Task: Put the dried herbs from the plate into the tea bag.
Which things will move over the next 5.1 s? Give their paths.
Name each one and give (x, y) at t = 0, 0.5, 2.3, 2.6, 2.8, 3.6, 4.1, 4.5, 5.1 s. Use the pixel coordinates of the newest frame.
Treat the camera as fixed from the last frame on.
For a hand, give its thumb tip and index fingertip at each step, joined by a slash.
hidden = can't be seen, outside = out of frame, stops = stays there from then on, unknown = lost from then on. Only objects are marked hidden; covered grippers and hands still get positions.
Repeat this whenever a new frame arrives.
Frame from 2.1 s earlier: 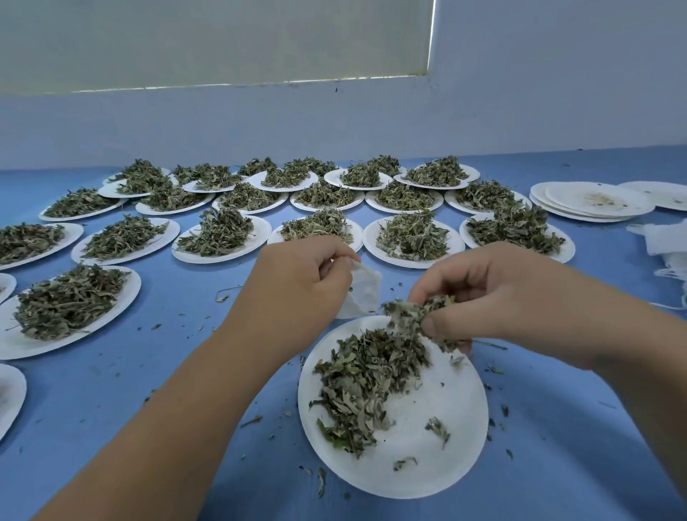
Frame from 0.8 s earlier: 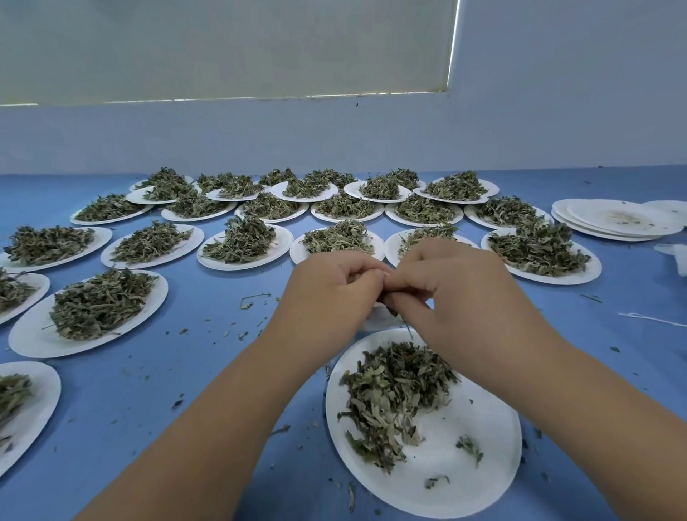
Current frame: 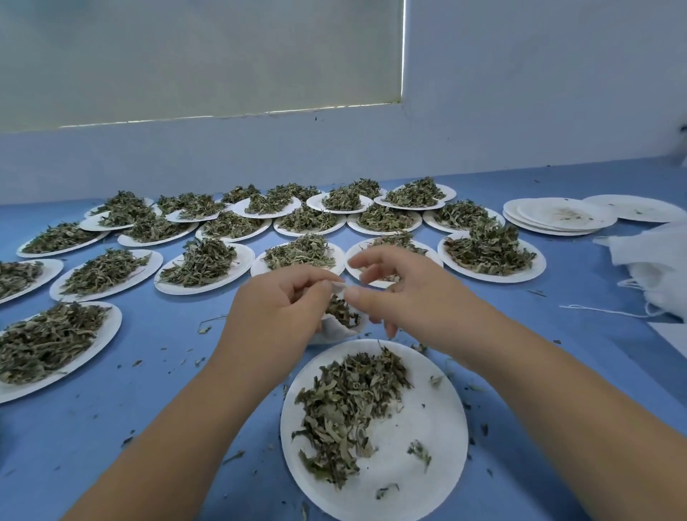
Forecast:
white fabric tea bag: (339, 317) (336, 313) (319, 307) (322, 308) (320, 306) (333, 318) (341, 334) stops
large clump of dried green herbs: (338, 421) (338, 421) (316, 433) (316, 436) (324, 429) (373, 322) (366, 330) (359, 319) (353, 329)
left hand: (328, 279)/(352, 286) (319, 278)/(344, 281) (297, 271)/(324, 275) (299, 273)/(328, 279) (296, 271)/(324, 276) (317, 282)/(336, 288) (334, 292)/(357, 299) (342, 292)/(365, 298) (334, 291)/(360, 299)
right hand: (341, 287)/(343, 264) (328, 304)/(324, 293) (329, 450)/(348, 445) (334, 437)/(353, 443) (336, 429)/(341, 436) (372, 315)/(357, 305) (359, 315)/(361, 314) (361, 316)/(357, 327) (340, 313)/(329, 305)

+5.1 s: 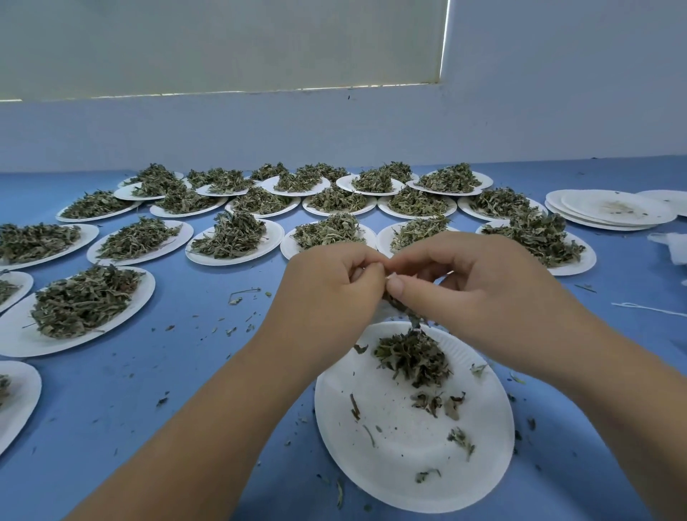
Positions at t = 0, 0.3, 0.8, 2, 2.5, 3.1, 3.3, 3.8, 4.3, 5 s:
white fabric tea bag: (386, 309) (387, 311) (390, 306) (375, 291) (383, 297) (397, 307) (391, 301) (390, 301) (392, 302) (402, 299)
large clump of dried green herbs: (401, 304) (400, 291) (400, 294) (399, 277) (405, 273) (421, 283) (402, 280) (396, 284) hidden hidden
left hand: (375, 266)/(404, 276) (375, 268)/(404, 278) (378, 258)/(409, 266) (359, 248)/(386, 256) (364, 254)/(394, 262) (389, 260)/(422, 261) (382, 255)/(410, 261) (384, 252)/(413, 257) (382, 254)/(414, 259) (388, 253)/(415, 259)
right hand: (387, 287)/(375, 278) (391, 304)/(381, 285) (390, 279)/(376, 264) (385, 301)/(396, 258) (386, 296)/(381, 258) (388, 286)/(385, 283) (387, 296)/(390, 265) (392, 290)/(373, 274) (393, 287)/(374, 280) (386, 275)/(373, 286)

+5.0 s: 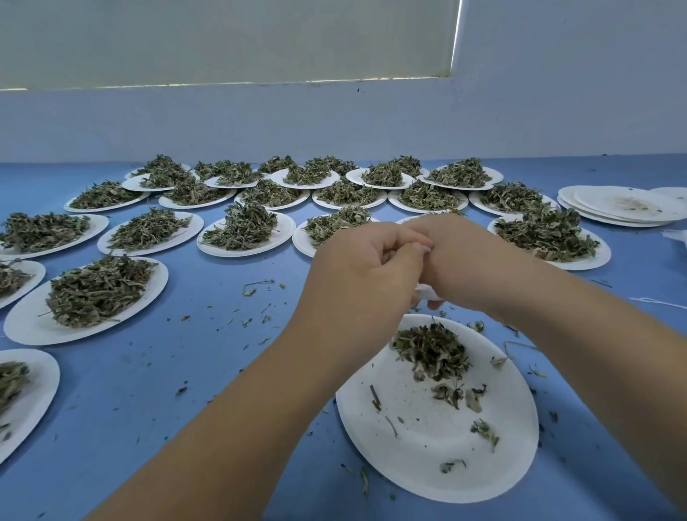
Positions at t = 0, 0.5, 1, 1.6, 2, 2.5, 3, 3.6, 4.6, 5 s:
white fabric tea bag: (425, 291) (416, 291) (376, 254) (381, 256) (389, 255) (412, 279) (435, 302) (438, 310) (429, 307) (432, 306)
small clump of dried green herbs: (432, 350) (432, 350) (432, 350) (431, 360) (424, 366) (468, 315) (456, 294) (459, 288) (449, 306) (446, 298)
left hand: (413, 244)/(442, 250) (405, 240)/(433, 246) (351, 210)/(385, 215) (354, 216)/(386, 220) (360, 221)/(382, 225) (389, 246)/(408, 256) (421, 260)/(438, 264) (430, 267)/(455, 278) (416, 261)/(455, 270) (417, 260)/(451, 269)
right hand: (405, 267)/(394, 278) (401, 266)/(405, 276) (449, 379)/(400, 304) (421, 372)/(384, 345) (421, 356)/(397, 362) (464, 325)/(441, 316) (444, 291)/(443, 293) (430, 300)/(441, 286) (431, 289)/(421, 282) (434, 283)/(429, 281)

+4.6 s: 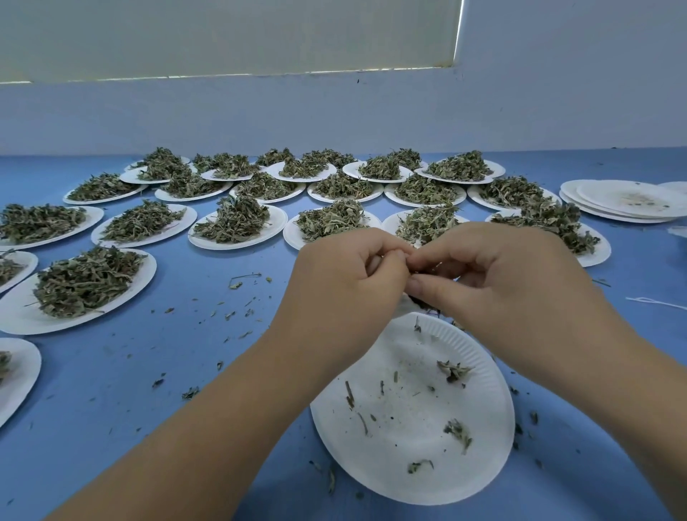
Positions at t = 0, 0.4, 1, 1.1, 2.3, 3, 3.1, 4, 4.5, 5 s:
white fabric tea bag: (406, 303) (408, 301) (396, 283) (396, 285) (402, 279) (391, 276) (390, 274) (369, 254) (366, 261) (366, 260)
small clump of dried green herbs: (423, 302) (421, 294) (407, 264) (406, 265) (405, 271) (394, 252) (389, 251) hidden hidden hidden
pinch of dried herb crumbs: (458, 433) (458, 433) (458, 433) (458, 433) (458, 433) (458, 433) (458, 433) (458, 433) (461, 401) (422, 410)
left hand: (394, 255)/(431, 264) (395, 255)/(428, 264) (386, 238)/(415, 238) (386, 239)/(414, 243) (393, 233)/(424, 231) (379, 230)/(412, 236) (370, 228)/(407, 235) (345, 201)/(376, 204) (340, 203)/(369, 205) (341, 202)/(370, 204)
right hand: (403, 284)/(394, 277) (408, 278)/(401, 276) (402, 287)/(407, 253) (406, 284)/(406, 258) (419, 265)/(418, 264) (400, 286)/(393, 299) (410, 273)/(388, 273) (434, 298)/(432, 283) (442, 432)/(412, 375) (439, 334)/(413, 330)

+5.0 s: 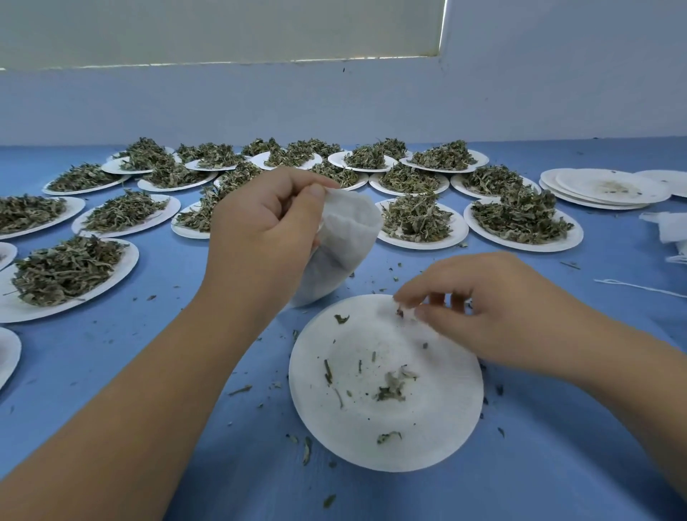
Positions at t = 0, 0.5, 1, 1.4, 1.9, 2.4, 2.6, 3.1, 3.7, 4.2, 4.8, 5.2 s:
pinch of dried herb crumbs: (394, 386) (394, 386) hidden hidden hidden (388, 387) (388, 379) (388, 379) (390, 387) (396, 409) stops
right hand: (411, 314)/(387, 310) (410, 335)/(364, 339) (351, 388)/(326, 345) (337, 400)/(318, 379) (364, 429)/(335, 415) (407, 356)/(347, 360) (433, 338)/(375, 358) (423, 339)/(387, 350) (410, 374)/(353, 346) (407, 350)/(358, 348) (412, 357)/(367, 362) (414, 397)/(372, 401)

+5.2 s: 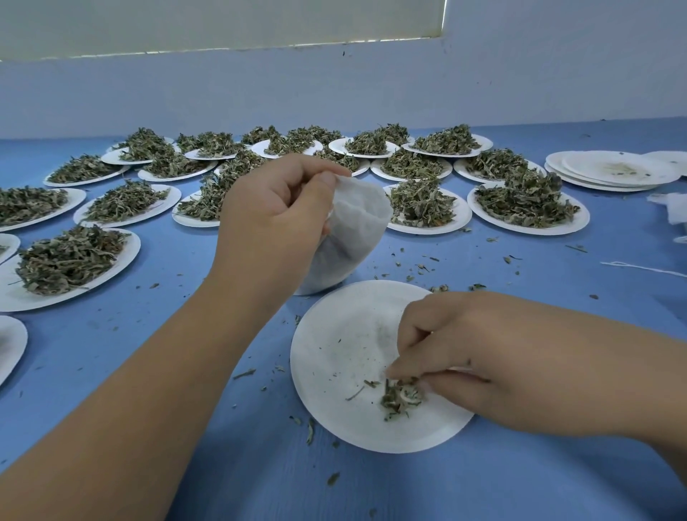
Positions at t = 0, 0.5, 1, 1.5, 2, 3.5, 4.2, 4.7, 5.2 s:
white fabric tea bag: (349, 230) (350, 231) (354, 233) (369, 236) (383, 248) (357, 236) (364, 238) (387, 252) (397, 263)
pinch of dried herb crumbs: (400, 395) (385, 406) (381, 403) (382, 377) (402, 225) hidden hidden hidden hidden
tiny pinch of dried herb bits: hidden hidden hidden (410, 395) (410, 395) (391, 389) (389, 394) (415, 222) hidden
left hand: (323, 174)/(352, 175) (324, 174)/(354, 175) (328, 178)/(359, 178) (344, 185)/(376, 189) (359, 200)/(388, 209) (329, 181)/(358, 184) (337, 188)/(368, 190) (361, 204)/(392, 212) (375, 217)/(410, 224)
right hand: (417, 378)/(376, 383) (379, 403)/(337, 402) (385, 393)/(361, 391) (384, 362)/(366, 373) (402, 234)/(394, 238) (388, 391)/(350, 379) (376, 379)/(379, 394) (424, 237)/(422, 241) (395, 241)/(420, 228)

